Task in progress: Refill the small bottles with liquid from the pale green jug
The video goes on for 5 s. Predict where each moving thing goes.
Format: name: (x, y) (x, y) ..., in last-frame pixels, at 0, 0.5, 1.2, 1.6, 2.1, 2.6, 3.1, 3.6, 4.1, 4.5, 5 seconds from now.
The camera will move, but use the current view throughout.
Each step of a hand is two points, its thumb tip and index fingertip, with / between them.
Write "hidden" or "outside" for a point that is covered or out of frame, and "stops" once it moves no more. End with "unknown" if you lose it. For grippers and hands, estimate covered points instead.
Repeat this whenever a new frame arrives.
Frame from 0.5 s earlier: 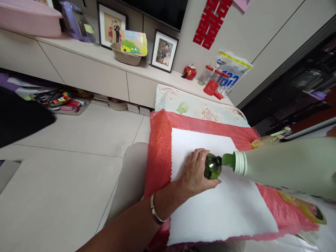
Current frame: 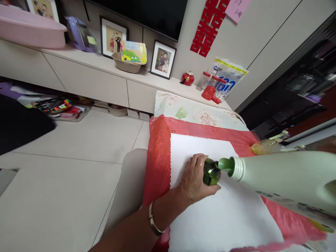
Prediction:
dark green round bottle: (211, 172) (210, 173) (208, 173) (206, 169) (205, 169) (210, 173) stops
black pump head with tube: hidden (226, 179) (226, 179) (226, 179) (223, 166) (296, 172) (295, 162) (244, 165) (241, 166) (244, 166) (248, 167)
left hand: (217, 188)/(210, 158) (212, 187)/(209, 158) (210, 188)/(207, 158) (209, 178)/(205, 155) (208, 176)/(204, 155) (212, 186)/(210, 160) (214, 187)/(210, 160) (213, 186)/(213, 160) (214, 185)/(213, 161) stops

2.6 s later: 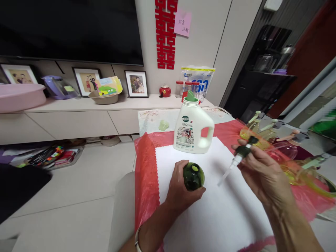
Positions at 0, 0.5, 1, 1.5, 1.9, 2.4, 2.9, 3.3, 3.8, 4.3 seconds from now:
black pump head with tube: (240, 154) (214, 150) (193, 164) (192, 165) (198, 163) (198, 164) (194, 165) (193, 165) (194, 164) (189, 156)
left hand: (199, 188)/(190, 163) (200, 189)/(189, 163) (200, 188)/(191, 163) (200, 186)/(191, 163) (198, 186)/(192, 162) (198, 185)/(192, 162) (199, 188)/(192, 163) (201, 188)/(192, 163) (200, 188)/(191, 163) (199, 181)/(185, 161)
right hand: (244, 153)/(240, 143) (218, 157)/(219, 140) (196, 170)/(193, 157) (195, 173)/(194, 159) (194, 172)/(199, 150) (197, 171)/(202, 147) (197, 171)/(203, 146) (196, 171)/(202, 146) (193, 171)/(199, 148) (195, 187)/(198, 157)

